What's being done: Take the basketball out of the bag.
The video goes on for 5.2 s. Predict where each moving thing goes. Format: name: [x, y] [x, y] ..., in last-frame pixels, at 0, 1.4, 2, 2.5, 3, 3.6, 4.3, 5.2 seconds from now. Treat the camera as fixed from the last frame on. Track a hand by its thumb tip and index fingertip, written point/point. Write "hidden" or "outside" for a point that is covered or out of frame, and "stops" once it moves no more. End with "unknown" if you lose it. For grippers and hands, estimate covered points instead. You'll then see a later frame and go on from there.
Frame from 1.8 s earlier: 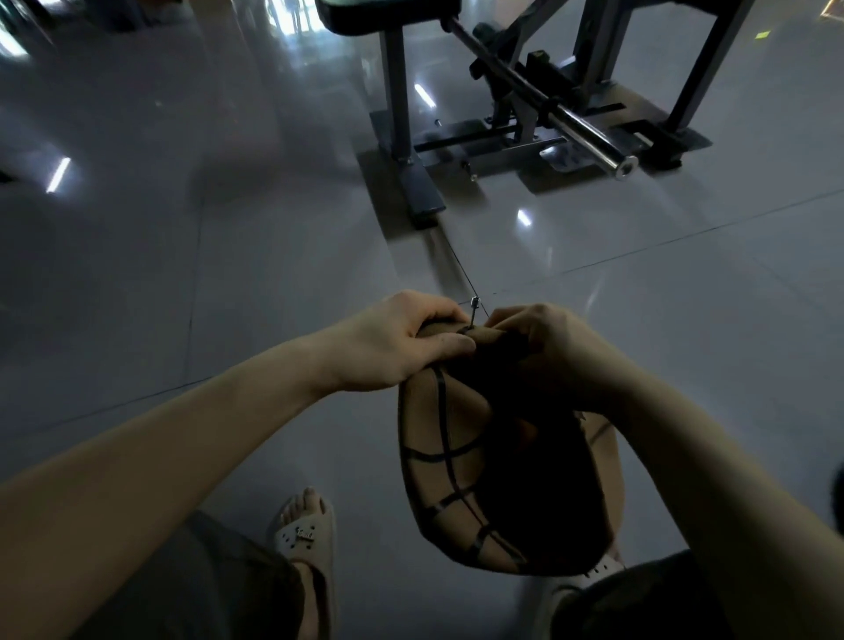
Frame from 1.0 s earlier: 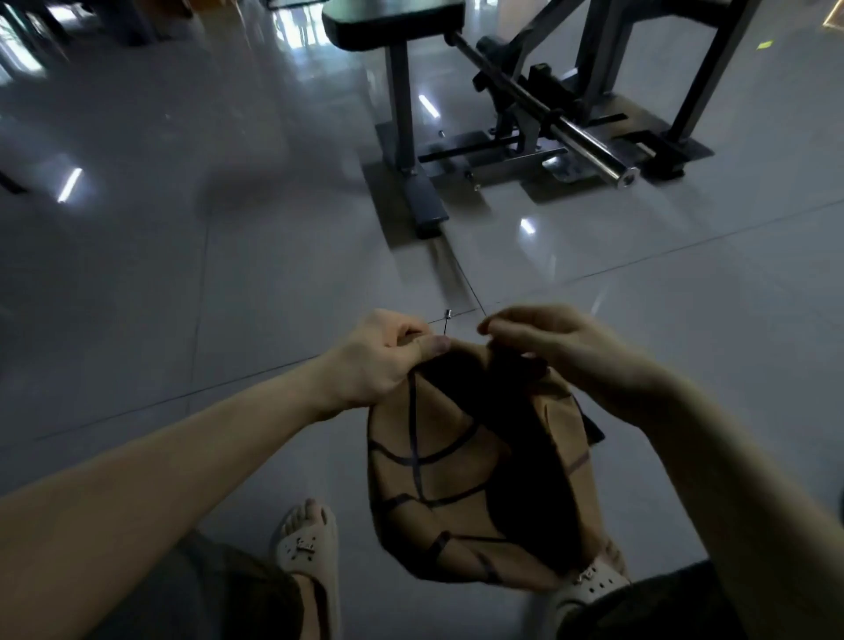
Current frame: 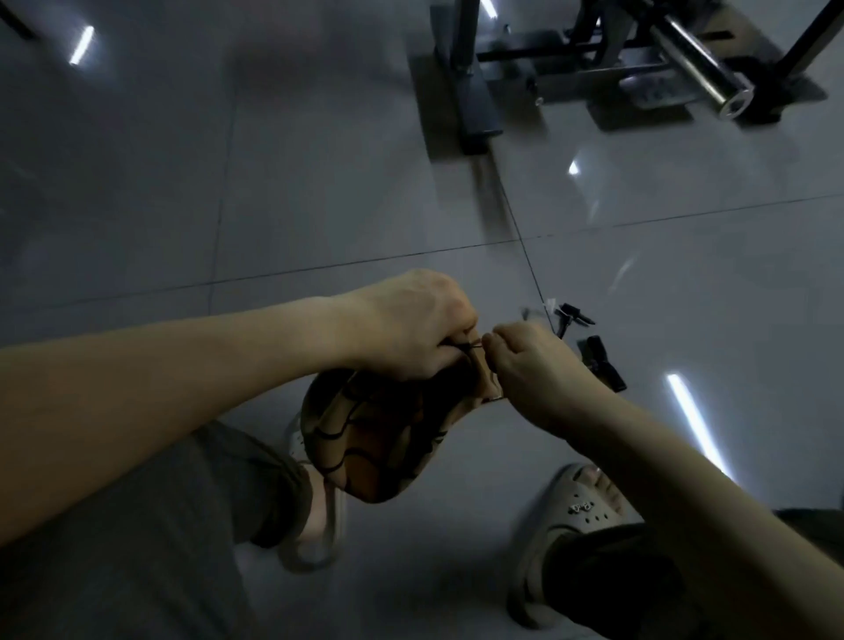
deflated brown basketball: [393, 422] [379, 421] [466, 436] [468, 408] [464, 452] [462, 502] [457, 515] [456, 482]
metal inflation needle: [476, 343] [465, 345] [483, 286] [494, 273] [457, 320] hidden hidden [441, 335]
left hand: [466, 351]/[442, 346] [456, 344]/[439, 347] [490, 311]/[462, 319] [488, 297]/[514, 256] [472, 304]/[463, 313] [430, 337]/[406, 345] [445, 345]/[422, 365] [445, 328]/[405, 347]
right hand: [482, 333]/[500, 372] [474, 345]/[475, 373] [477, 324]/[473, 333] [477, 316]/[479, 316] [438, 359]/[461, 355] [409, 395]/[426, 384] [409, 397]/[424, 382] [415, 378]/[435, 378]

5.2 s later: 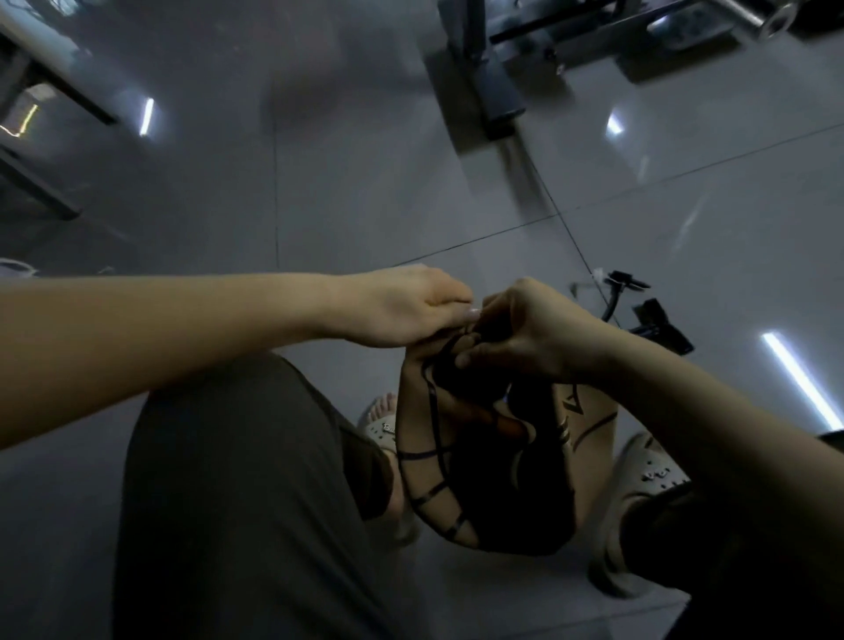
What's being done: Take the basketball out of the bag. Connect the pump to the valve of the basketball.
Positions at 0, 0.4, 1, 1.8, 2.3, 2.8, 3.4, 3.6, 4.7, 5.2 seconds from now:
deflated brown basketball: [504, 442] [512, 465] [532, 469] [503, 431] [519, 435] [509, 458] [413, 461] [374, 439] [444, 358] [439, 357]
black hand pump with hose: [638, 331] [638, 331] [638, 331] [638, 331] [638, 331] [638, 331] [638, 331] [638, 331] [590, 342] [575, 331]
metal inflation needle: [473, 313] hidden hidden [485, 287] [493, 290] [484, 311] hidden hidden [476, 337] [475, 333]
left hand: [476, 306]/[442, 327] [473, 325]/[466, 344] [461, 343]/[461, 362] [465, 315]/[494, 271] [476, 307]/[497, 265] [472, 326]/[497, 297] [459, 316]/[455, 309] [445, 319]/[443, 317] [473, 333]/[473, 319] [492, 299]/[485, 271]
right hand: [455, 353]/[474, 352] [452, 367]/[474, 365] [461, 372]/[483, 371] [477, 319]/[481, 325] [490, 321]/[490, 322] [476, 334]/[487, 341] [480, 318]/[478, 328] [458, 330]/[460, 337] [589, 332]/[596, 328] [556, 301]/[551, 293]

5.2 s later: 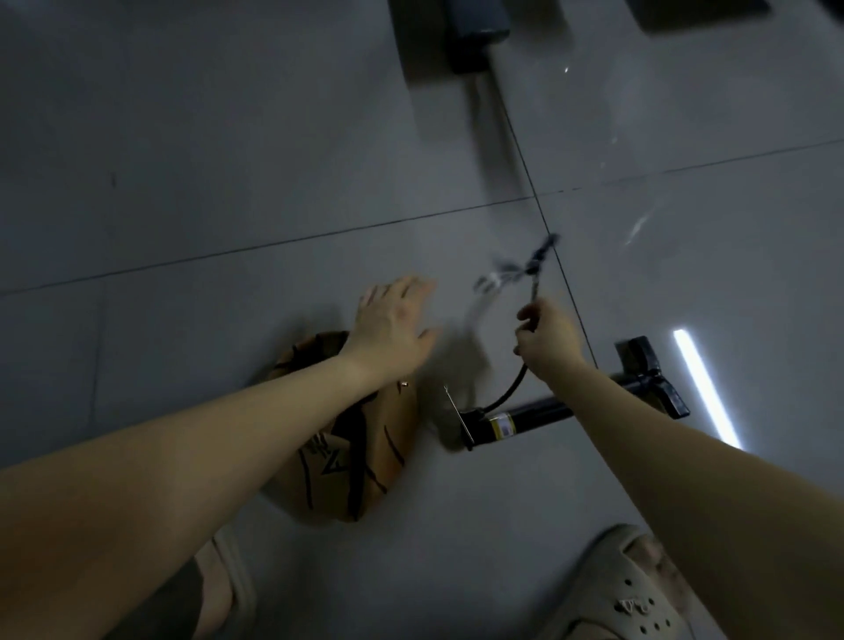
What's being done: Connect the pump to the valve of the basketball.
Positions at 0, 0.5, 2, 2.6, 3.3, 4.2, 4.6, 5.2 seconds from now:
deflated brown basketball: [346, 435] [346, 435] [329, 428] [355, 468] [355, 467] [363, 481] [364, 487] [367, 489]
black hand pump with hose: [561, 406] [554, 412] [564, 433] stops
left hand: [435, 327]/[429, 279] [429, 321]/[437, 309] [380, 381]/[408, 346] [381, 381]/[373, 378] [391, 384]/[364, 380] [390, 394]/[359, 388] [386, 399]/[356, 394] [384, 400]/[350, 396]
right hand: [525, 332]/[520, 318] [530, 373]/[520, 375] [447, 407]/[452, 376] [432, 399]/[448, 372] [427, 393]/[426, 363] [422, 403]/[431, 372] [418, 405]/[433, 380] [418, 400]/[435, 387]

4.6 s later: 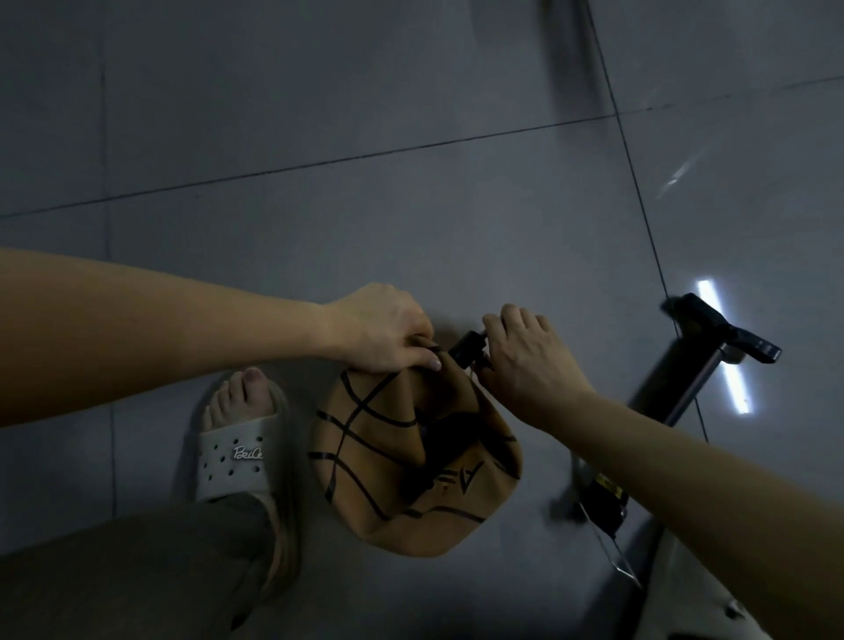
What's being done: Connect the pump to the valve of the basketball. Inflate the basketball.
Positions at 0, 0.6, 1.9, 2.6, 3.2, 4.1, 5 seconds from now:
deflated brown basketball: [417, 451] [418, 451] [397, 433] [395, 435] [395, 435] [395, 435] [406, 435]
black hand pump with hose: [666, 402] [666, 401] [652, 416] [685, 354] outside outside [567, 639]
left hand: [445, 358]/[408, 350] [441, 358]/[400, 352] [426, 341]/[444, 332] [728, 312]/[740, 191] unknown
right hand: [477, 364]/[493, 337] [477, 359]/[496, 344] [669, 396]/[701, 393] [663, 374]/[696, 363] [740, 373]/[679, 404] outside outside/[666, 626]

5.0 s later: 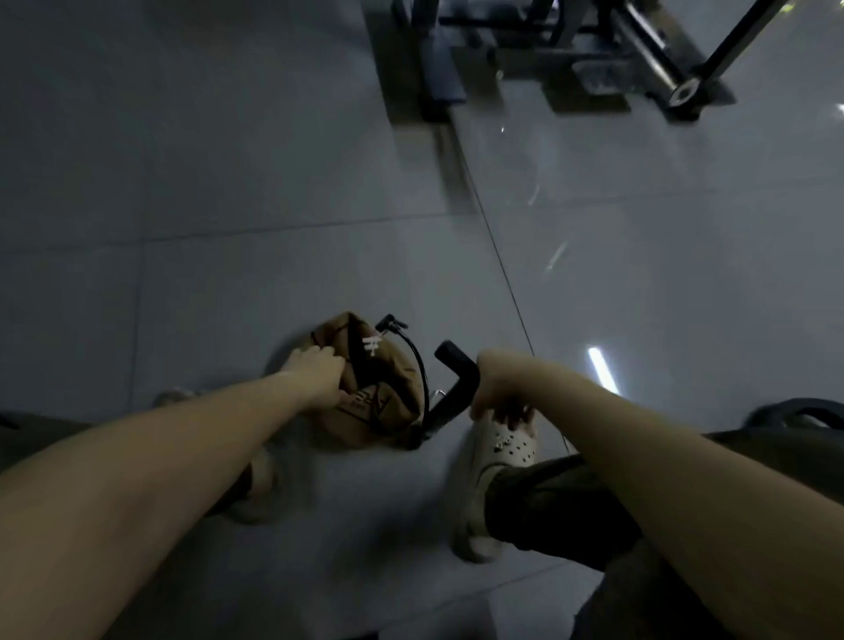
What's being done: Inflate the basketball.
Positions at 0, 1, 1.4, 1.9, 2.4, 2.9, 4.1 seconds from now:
deflated brown basketball: [363, 383] [284, 327] stops
black hand pump with hose: [446, 402] [426, 389] [414, 421] [395, 447] [409, 445] [466, 405] [455, 426]
left hand: [352, 390]/[341, 364] [260, 324]/[250, 309] [390, 400]/[396, 347] [356, 397]/[376, 383] [372, 402]/[370, 400] [445, 359]/[450, 335] [346, 351]/[338, 321]
right hand: [478, 416]/[485, 391] [431, 361]/[428, 301] [414, 414]/[409, 389] [421, 430]/[421, 412] [435, 448]/[412, 384] [503, 368]/[487, 344] [411, 322]/[400, 304]

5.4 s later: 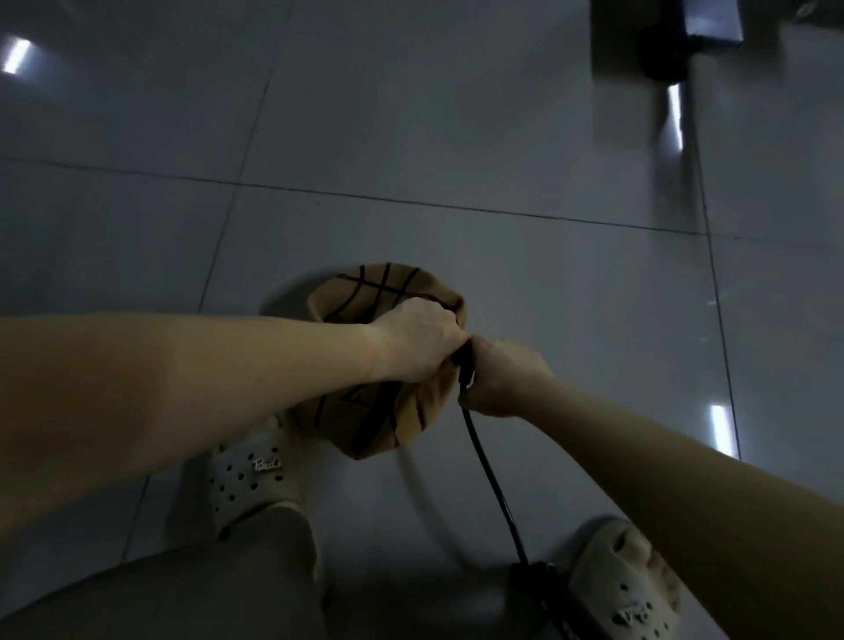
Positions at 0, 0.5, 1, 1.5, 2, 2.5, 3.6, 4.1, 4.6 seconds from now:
black hand pump with hose: [561, 607] [568, 611] [576, 616] [553, 589] [542, 583] [543, 583] [558, 593] stops

